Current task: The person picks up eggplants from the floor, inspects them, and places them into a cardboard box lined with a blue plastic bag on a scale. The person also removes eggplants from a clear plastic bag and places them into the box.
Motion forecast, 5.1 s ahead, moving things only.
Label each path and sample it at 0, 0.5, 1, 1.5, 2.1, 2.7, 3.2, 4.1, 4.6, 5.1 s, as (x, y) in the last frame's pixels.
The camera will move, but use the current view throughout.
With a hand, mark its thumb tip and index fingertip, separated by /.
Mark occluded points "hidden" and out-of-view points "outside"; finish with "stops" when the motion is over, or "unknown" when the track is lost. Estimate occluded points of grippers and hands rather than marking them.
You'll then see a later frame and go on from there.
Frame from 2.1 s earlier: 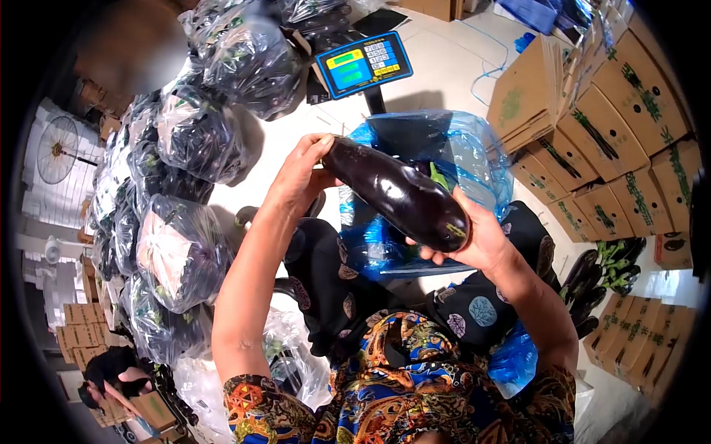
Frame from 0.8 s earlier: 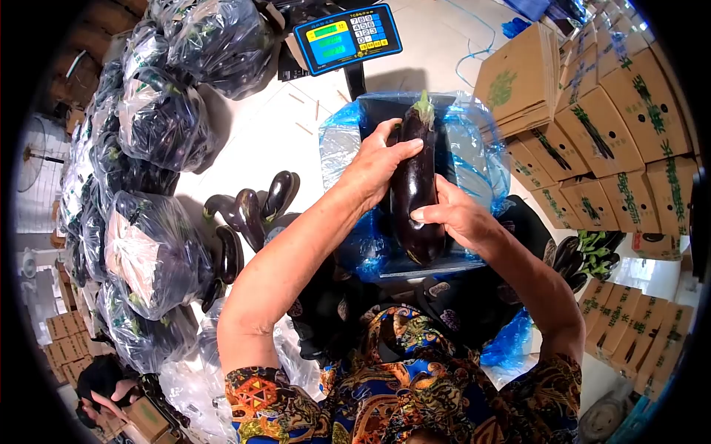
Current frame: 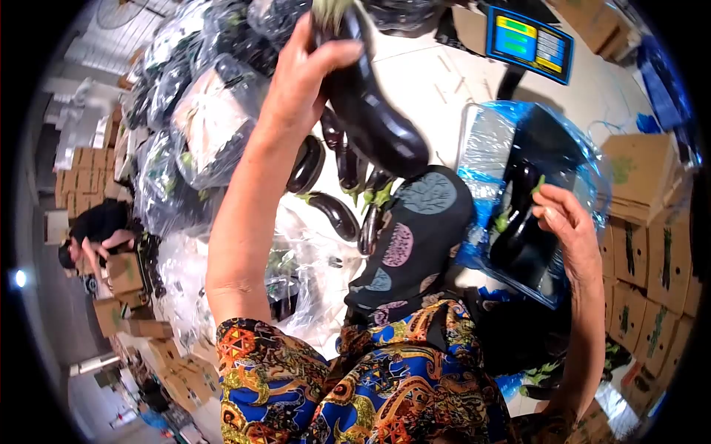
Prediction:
dark eggplant with scarred tip: (364, 98) (338, 188) (332, 190) stops
glossy eggplant with long green stem: hidden hidden hidden hidden (275, 300) (300, 311) (436, 234) (619, 194) (545, 209) (510, 218)
left hand: (353, 50)/(351, 23) (320, 176)/(308, 166) (271, 306)/(261, 298) (278, 296)/(266, 289) (279, 306)/(260, 295) (292, 327)/(311, 317) (383, 261)/(429, 211) (643, 185)/(623, 141) (492, 137)/(489, 136) (330, 206)/(333, 204)
right hand: (548, 209)/(543, 189) (493, 216)/(492, 205) (468, 212)/(467, 196) (478, 224)/(474, 209) (477, 220)/(478, 214) (472, 234)/(470, 217) (516, 246)/(500, 209) (605, 207)/(613, 167) (537, 224)/(528, 202) (511, 209)/(510, 210)

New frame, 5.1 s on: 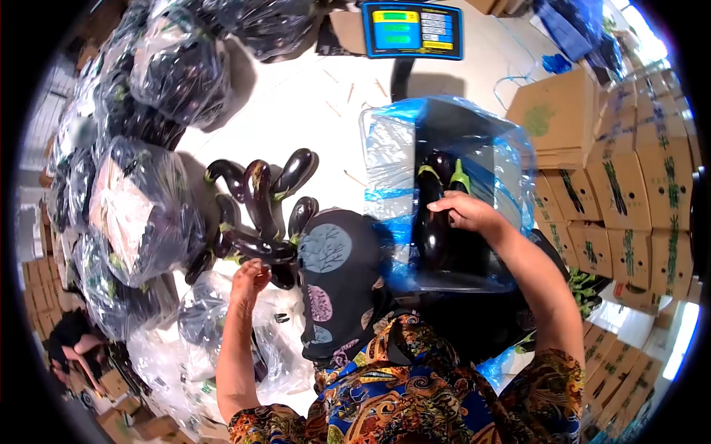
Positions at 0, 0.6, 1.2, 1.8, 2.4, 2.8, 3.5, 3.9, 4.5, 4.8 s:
eggplant with long tan streak: hidden hidden (261, 353) (258, 355) (214, 350) (478, 218) (508, 183) (477, 208) (440, 197) (440, 192)
left hand: (256, 264)/(259, 261) (261, 361)/(259, 360) (275, 350)/(264, 349) (264, 335)/(245, 331) (244, 379)/(214, 378) (440, 313)/(469, 313) (486, 266)/(462, 196) (465, 284)/(469, 260) (424, 291)/(427, 273) (421, 291)/(424, 274)
right hand: (432, 209)/(432, 209) (426, 201)/(429, 186) (435, 214)/(434, 198) (431, 227)/(428, 210) (410, 238)/(404, 217) (486, 233)/(447, 202) (501, 191)/(487, 184) (467, 191)/(457, 195) (426, 187)/(444, 179) (430, 189)/(451, 180)

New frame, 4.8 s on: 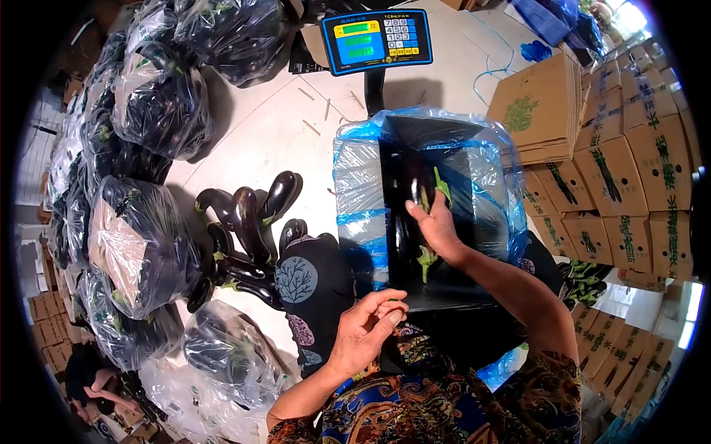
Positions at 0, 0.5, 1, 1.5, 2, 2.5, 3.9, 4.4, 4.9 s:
open clear plastic bag of eggplants: (228, 350) (228, 350) (235, 356) (235, 359) (238, 360) (248, 351) (229, 348) (236, 346) (238, 348)
left hand: (399, 314)/(402, 295) (374, 350)/(378, 327) (264, 385)/(257, 380) (255, 386)/(239, 389) (276, 373)/(281, 363) (280, 362)/(267, 365) (243, 359)/(242, 353) (262, 346)/(252, 341) (260, 354)/(249, 352)
right hand: (408, 203)/(432, 190) (414, 204)/(443, 178) (404, 186)/(408, 165) (316, 245)/(314, 227) (264, 374)/(249, 366) (281, 384)/(267, 376) (287, 392)/(255, 392) (276, 368)/(249, 367) (275, 370)/(270, 368)

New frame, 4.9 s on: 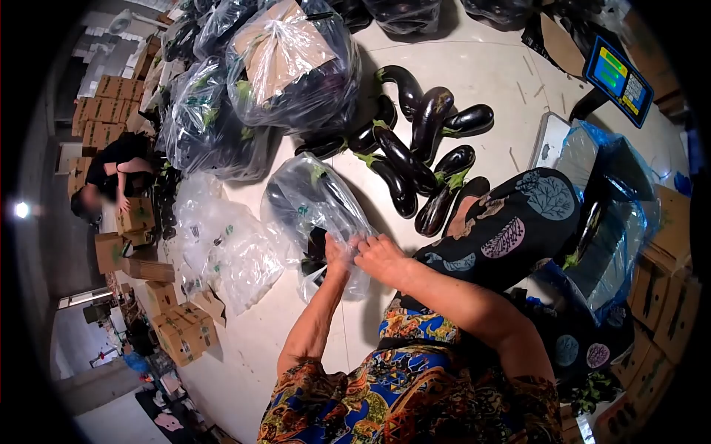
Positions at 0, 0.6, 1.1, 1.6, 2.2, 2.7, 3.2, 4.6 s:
reddish-purple eggplant: (320, 242) (321, 238) (342, 219) (342, 294) (520, 202) (650, 283) (593, 419) hidden
open clear plastic bag of eggplants: (318, 219) (314, 218) (335, 212) (332, 208) (332, 199) stops
left hand: (357, 237)/(340, 228) (351, 228)/(340, 226) (325, 216)/(331, 215) (305, 288)/(363, 284) (410, 355)/(412, 313) (586, 330)/(604, 272) (592, 377)/(605, 363) (361, 242)/(363, 240)
right hand: (368, 262)/(363, 257) (352, 233)/(362, 226) (382, 191)/(386, 184) (388, 181)/(388, 184) (439, 299)/(425, 226) (610, 322)/(630, 281) (579, 413)/(581, 410) (548, 383)/(548, 379)

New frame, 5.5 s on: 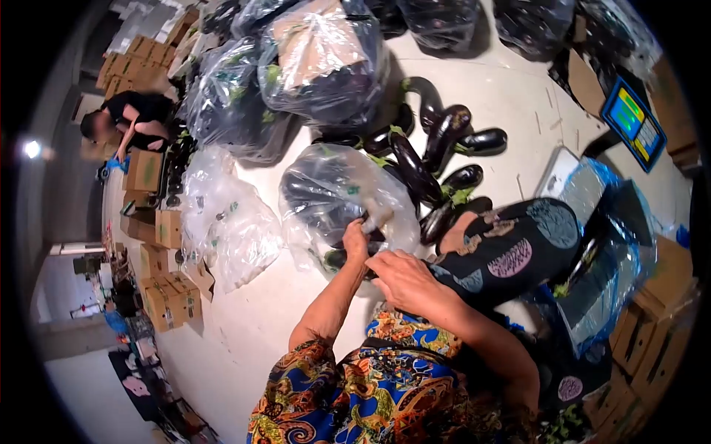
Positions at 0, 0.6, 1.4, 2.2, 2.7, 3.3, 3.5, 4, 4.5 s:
large eggplant with tan patch: hidden hidden (355, 225) (303, 281) (326, 204) (578, 204) (637, 241) (633, 261) (583, 260)
open clear plastic bag of eggplants: (344, 205) (335, 208) (331, 216) (332, 223) (368, 237) stops
left hand: (365, 224)/(368, 222) (367, 211)/(353, 206) (375, 230)/(353, 203) (317, 290)/(308, 253) (299, 173)/(327, 133) (587, 147)/(601, 108) (665, 198)/(656, 162) (652, 251)/(647, 214) (603, 258)/(603, 208)
right hand: (383, 282)/(377, 268) (397, 275)/(388, 261) (386, 245)/(384, 227) (372, 225)/(368, 219) (385, 209)/(366, 207) (592, 278)/(580, 217) (624, 305)/(621, 249) (619, 296)/(616, 287) (571, 294)/(569, 279)

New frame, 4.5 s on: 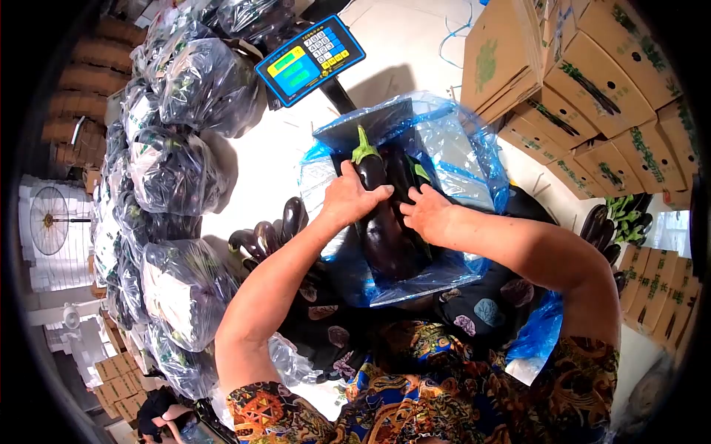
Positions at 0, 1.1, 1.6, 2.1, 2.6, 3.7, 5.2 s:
cardboard box lined with blue plastic: (405, 200) (405, 200) (405, 200) (405, 200) (405, 200) (393, 202) (356, 179)
left hand: (390, 189)/(347, 165) (391, 186)/(369, 133) (383, 168)/(363, 140) (383, 171)/(363, 141) (377, 162)/(352, 149) (345, 175)/(338, 159) (298, 175)/(279, 138)
right hand: (426, 230)/(414, 222) (426, 229)/(406, 206) (420, 229)/(400, 206) (417, 225)/(413, 220) (418, 221)/(400, 202) (421, 209)/(415, 195) (420, 129)/(410, 90)

